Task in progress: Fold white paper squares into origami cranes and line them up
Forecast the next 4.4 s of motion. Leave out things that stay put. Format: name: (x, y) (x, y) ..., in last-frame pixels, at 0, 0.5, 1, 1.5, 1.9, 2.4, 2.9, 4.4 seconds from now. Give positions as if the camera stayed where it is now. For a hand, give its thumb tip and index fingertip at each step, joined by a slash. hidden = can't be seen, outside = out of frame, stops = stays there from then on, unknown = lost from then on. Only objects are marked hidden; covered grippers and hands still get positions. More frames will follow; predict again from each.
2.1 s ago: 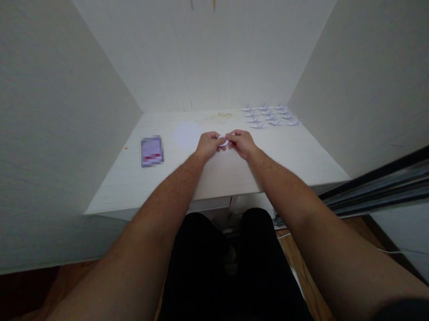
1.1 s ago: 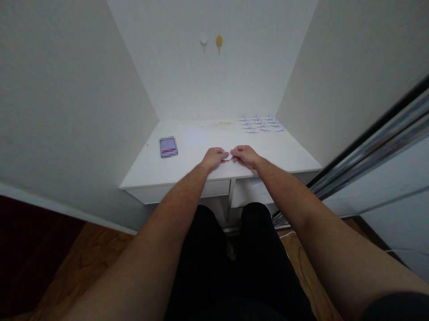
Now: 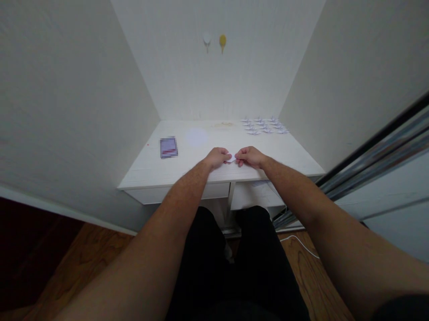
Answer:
partly folded white paper crane: (233, 159) (228, 148) (225, 136) (225, 135) (224, 134) (225, 133) stops
left hand: (232, 158)/(229, 158) (229, 147)/(225, 148) (223, 134)/(219, 137) (227, 132)/(223, 137) (226, 131)/(222, 137) (225, 134)/(224, 134) (225, 133)/(226, 132) (225, 135)/(223, 128)
right hand: (232, 158)/(237, 159) (227, 144)/(233, 146) (231, 125)/(232, 133) (222, 131)/(227, 136) (225, 128)/(227, 134) (226, 127)/(228, 132) (226, 127)/(227, 128) (224, 133)/(227, 132)

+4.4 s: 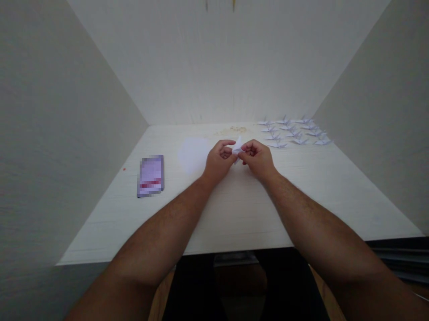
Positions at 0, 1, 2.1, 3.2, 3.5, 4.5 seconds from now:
left hand: (238, 156)/(235, 145) (235, 157)/(234, 153) (235, 155)/(229, 149) (236, 153)/(233, 156) (237, 153)/(234, 156) (237, 155)/(236, 152)

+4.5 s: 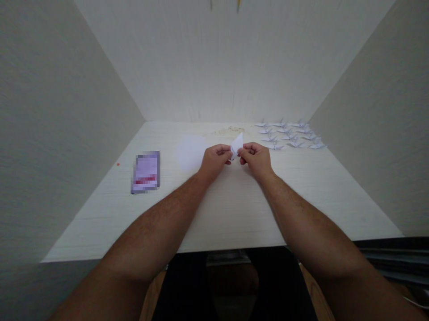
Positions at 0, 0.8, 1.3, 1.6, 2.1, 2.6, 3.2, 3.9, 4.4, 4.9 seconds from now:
left hand: (234, 154)/(233, 152) (235, 155)/(234, 153) (235, 151)/(232, 154) (233, 151)/(231, 155) (230, 149)/(227, 151) (232, 152)/(227, 150) (233, 152)/(228, 147) (236, 153)/(230, 150) (237, 153)/(230, 150) (235, 154)/(232, 140)
right hand: (237, 150)/(240, 150) (240, 148)/(245, 147) (234, 155)/(236, 151) (233, 157)/(236, 154) (236, 156)/(235, 153) (232, 160)/(233, 159) (235, 155)/(235, 156) (234, 156)/(237, 158) stops

